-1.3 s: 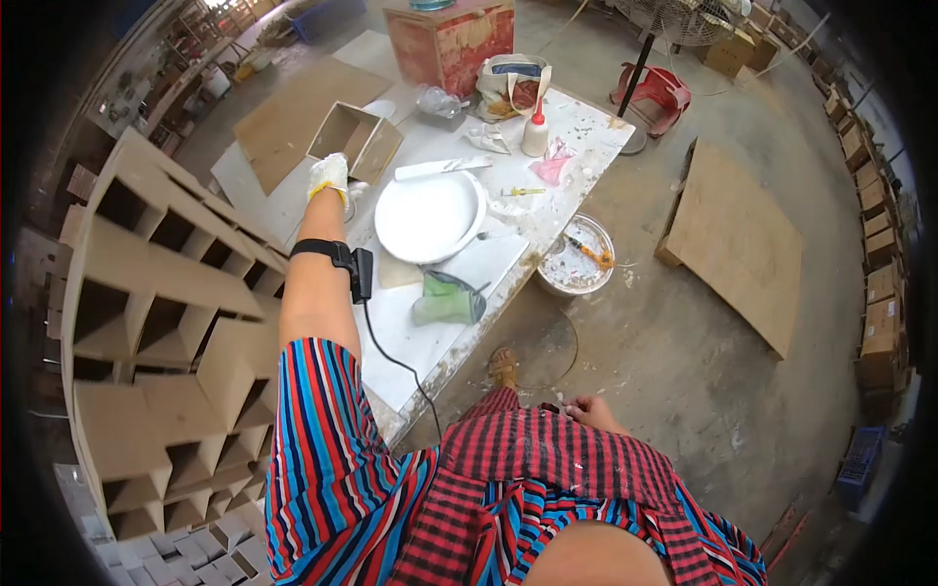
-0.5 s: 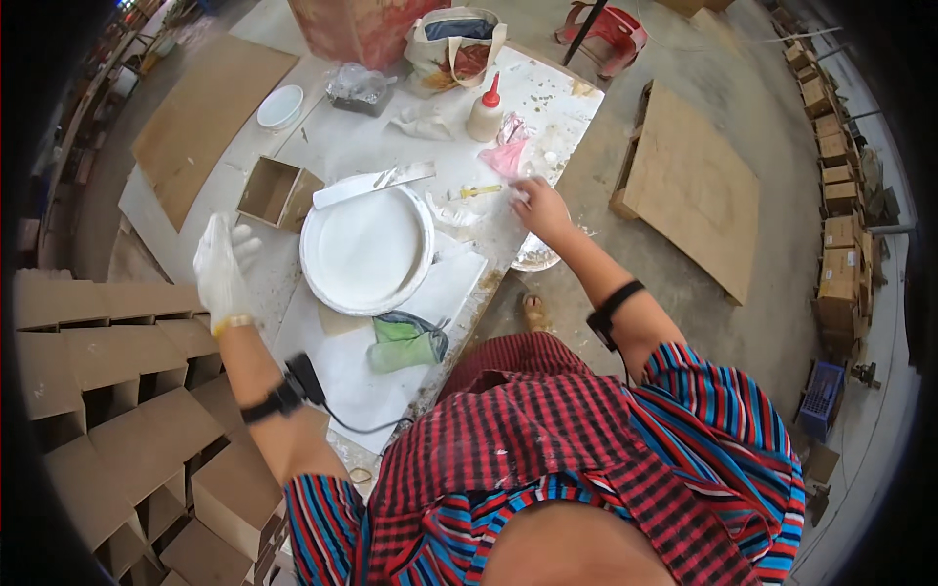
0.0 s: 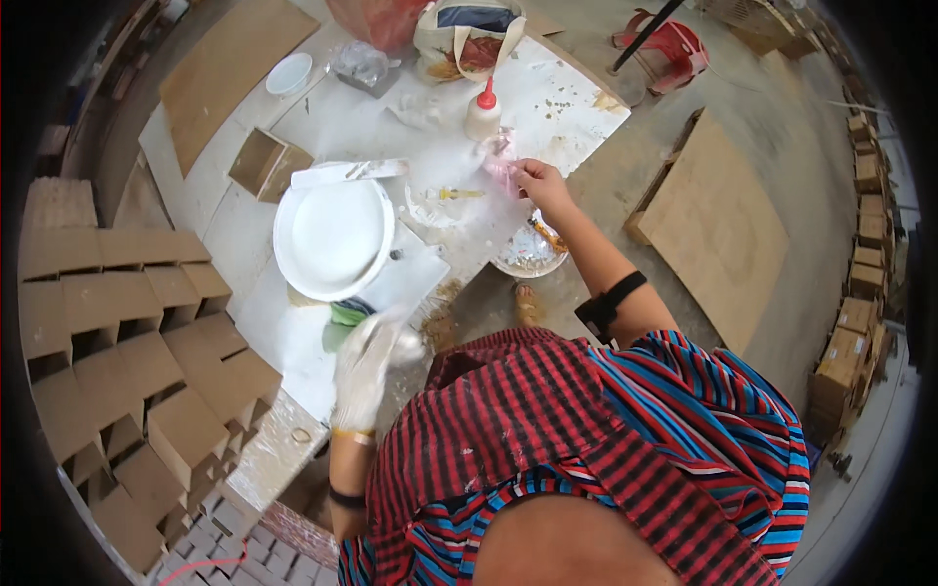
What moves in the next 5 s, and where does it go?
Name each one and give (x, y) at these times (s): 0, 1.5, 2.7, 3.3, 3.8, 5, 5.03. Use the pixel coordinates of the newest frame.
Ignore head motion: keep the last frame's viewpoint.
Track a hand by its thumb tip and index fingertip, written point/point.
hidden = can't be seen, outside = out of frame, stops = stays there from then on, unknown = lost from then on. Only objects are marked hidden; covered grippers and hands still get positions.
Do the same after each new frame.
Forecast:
pink rubber glove: (503, 166) (508, 217) (506, 236) (504, 254) (506, 286) (460, 406) (458, 413)
left hand: (390, 326)/(399, 311) (519, 201)/(504, 211) (457, 254)/(459, 247) (457, 269)/(439, 261) (511, 320)/(504, 312) (411, 452)/(395, 404) (414, 446)/(403, 407)
right hand: (509, 173)/(504, 174) (504, 213)/(496, 204) (527, 238)/(504, 220) (513, 237)/(481, 239) (503, 282)/(483, 275) (478, 402)/(442, 413) (476, 405)/(442, 415)

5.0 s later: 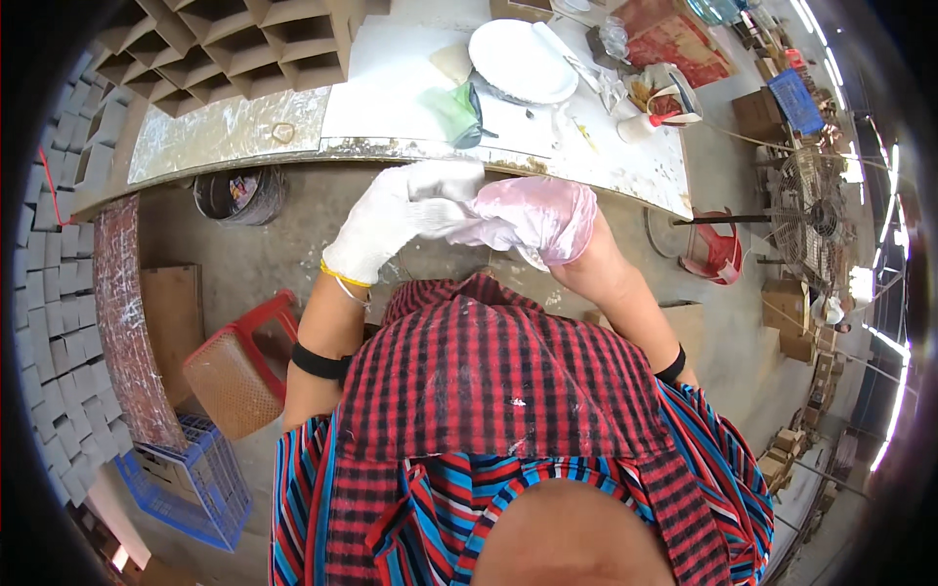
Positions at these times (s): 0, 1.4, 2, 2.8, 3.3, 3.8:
pink rubber glove: (525, 218) (474, 193) (501, 185) (495, 201) (491, 172) (486, 177)
left hand: (453, 200)/(467, 169) (505, 233)/(499, 236) (524, 240)/(513, 246) (533, 276)/(531, 274) (514, 223)/(488, 204) (520, 234)/(510, 227)
right hand: (535, 235)/(516, 201) (497, 209)/(484, 210) (512, 193)/(490, 174) (492, 175)/(456, 184) (480, 151)/(449, 163) (478, 180)/(461, 177)

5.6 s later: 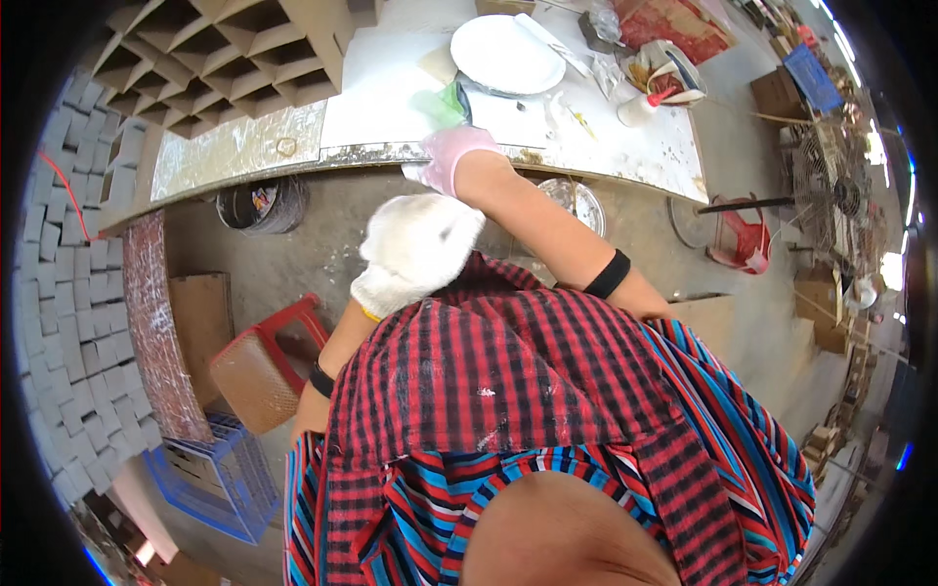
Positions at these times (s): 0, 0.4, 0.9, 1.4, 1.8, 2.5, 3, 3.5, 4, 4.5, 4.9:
pink rubber glove: (453, 155) (462, 166) (467, 172) (472, 195) (477, 179) (498, 165) (496, 158) (509, 168) (495, 171) (501, 159) (505, 174)
left hand: (475, 217)/(460, 216) (448, 218)/(443, 226) (459, 223)/(454, 229) (462, 242)/(459, 252) (478, 233)/(474, 230) (486, 232)/(482, 225) (483, 213)/(485, 210) (510, 245)/(513, 250) (520, 251)/(521, 247) (488, 210)/(482, 193) (485, 208)/(480, 200)
right hand: (424, 168)/(423, 168) (454, 200)/(451, 187) (448, 196)/(447, 187) (450, 231)/(433, 195) (423, 155)/(410, 134) (446, 145)/(442, 108) (453, 154)/(449, 122) (463, 127)/(437, 102) (456, 127)/(416, 108) (458, 170)/(465, 155) (486, 188)/(488, 181)

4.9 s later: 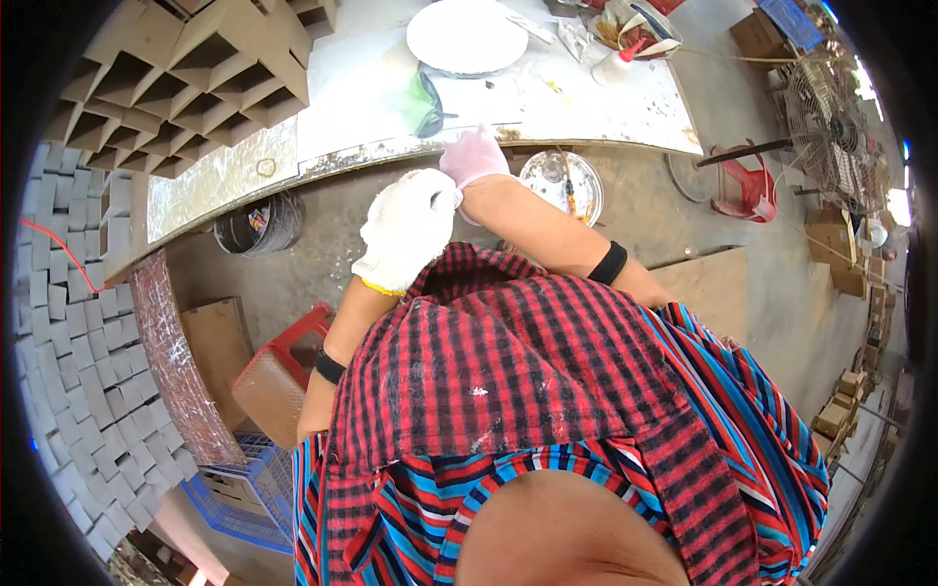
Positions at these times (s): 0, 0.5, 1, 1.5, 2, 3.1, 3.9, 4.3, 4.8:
pink rubber glove: (473, 158) (479, 171) (469, 172) (475, 188) (458, 182) (462, 177) (462, 156) (451, 183) hidden
left hand: (455, 197)/(449, 190) (454, 216)/(452, 213) (454, 216)/(453, 208) (454, 224)/(456, 222) (459, 229)/(464, 230) (501, 251)/(493, 253) (499, 234)/(485, 228) (451, 229)/(444, 233) (399, 238)/(405, 239)
right hand: (461, 176)/(462, 168) (474, 198)/(469, 179) (443, 192)/(437, 157) (480, 220)/(461, 199) (421, 206)/(392, 173) (411, 152)/(395, 145) (421, 161)/(427, 143) (428, 194)/(432, 180) (422, 138)/(445, 110)

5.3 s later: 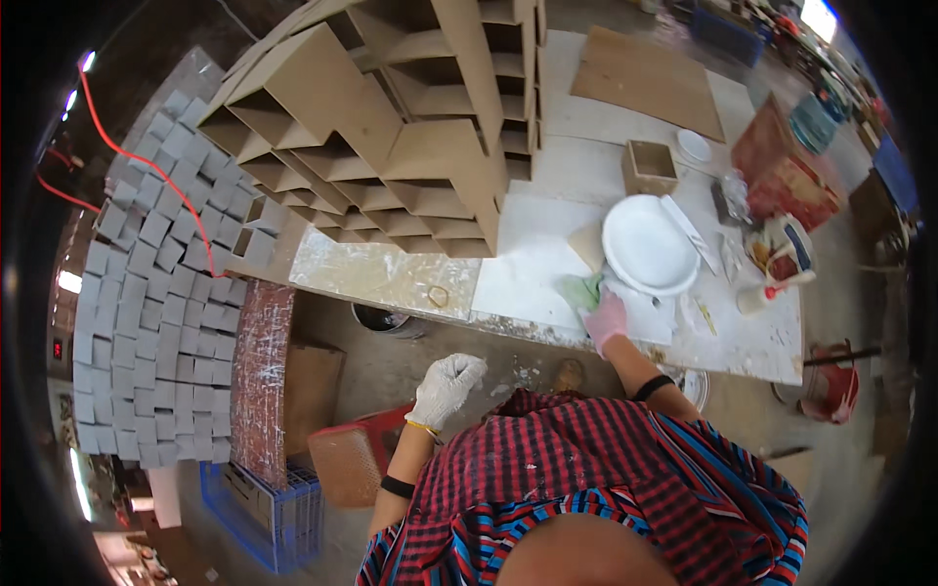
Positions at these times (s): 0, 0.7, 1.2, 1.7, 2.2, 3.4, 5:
green cloth: (580, 293) (534, 233) (546, 235) (542, 228) stops
small open brown box: (234, 125) (234, 125) (263, 80) (227, 84) (260, 293) (501, 321) (541, 305)
cream-colored sponge pad: (588, 245) (588, 245) (588, 245) (588, 245) (594, 246) (536, 293) (650, 260)
left hand: (479, 366)/(480, 371) (250, 189)/(250, 183) (217, 106)/(242, 101) (215, 102)/(227, 87) (208, 316)/(223, 292) (473, 297)/(484, 294) (510, 277)/(515, 269)
right hand: (581, 308)/(602, 284) (547, 254)/(557, 234) (560, 266)/(569, 240) (582, 284)/(593, 262) (600, 259)/(601, 254) (541, 309)/(541, 281) (658, 273)/(658, 262)

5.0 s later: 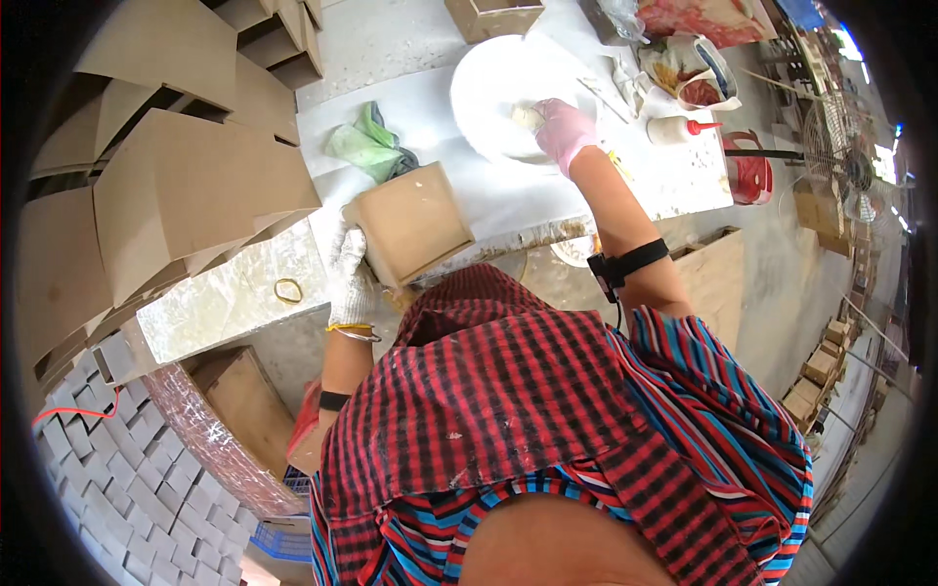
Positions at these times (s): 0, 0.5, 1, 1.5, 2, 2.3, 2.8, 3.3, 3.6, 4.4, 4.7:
small open brown box: (409, 223) (410, 218) (410, 215) (403, 217) (406, 210) (406, 210) (405, 210) (407, 210) (412, 205) stops
cream-colored sponge pad: (528, 117) (552, 111) (460, 177) (394, 236) (412, 212) (393, 217) (400, 193) (390, 219) (378, 249) (412, 273) (403, 274)
left hand: (357, 233)/(357, 209) (361, 229)/(354, 206) (363, 224)/(356, 199) (366, 218)/(367, 195) (363, 209)/(373, 187) (364, 210)/(372, 188) (361, 213)/(367, 190) (361, 215)/(366, 192) (365, 210)/(369, 189) (362, 212)/(365, 191) (367, 210)/(372, 188)
right hand: (543, 130)/(538, 113) (550, 119)/(545, 111) (469, 188)/(454, 161) (417, 218)/(405, 195) (413, 208)/(413, 182) (423, 213)/(424, 183) (408, 193)/(415, 168) (405, 220)/(388, 208) (393, 232)/(391, 224) (427, 246)/(408, 238) (439, 267)/(430, 258)

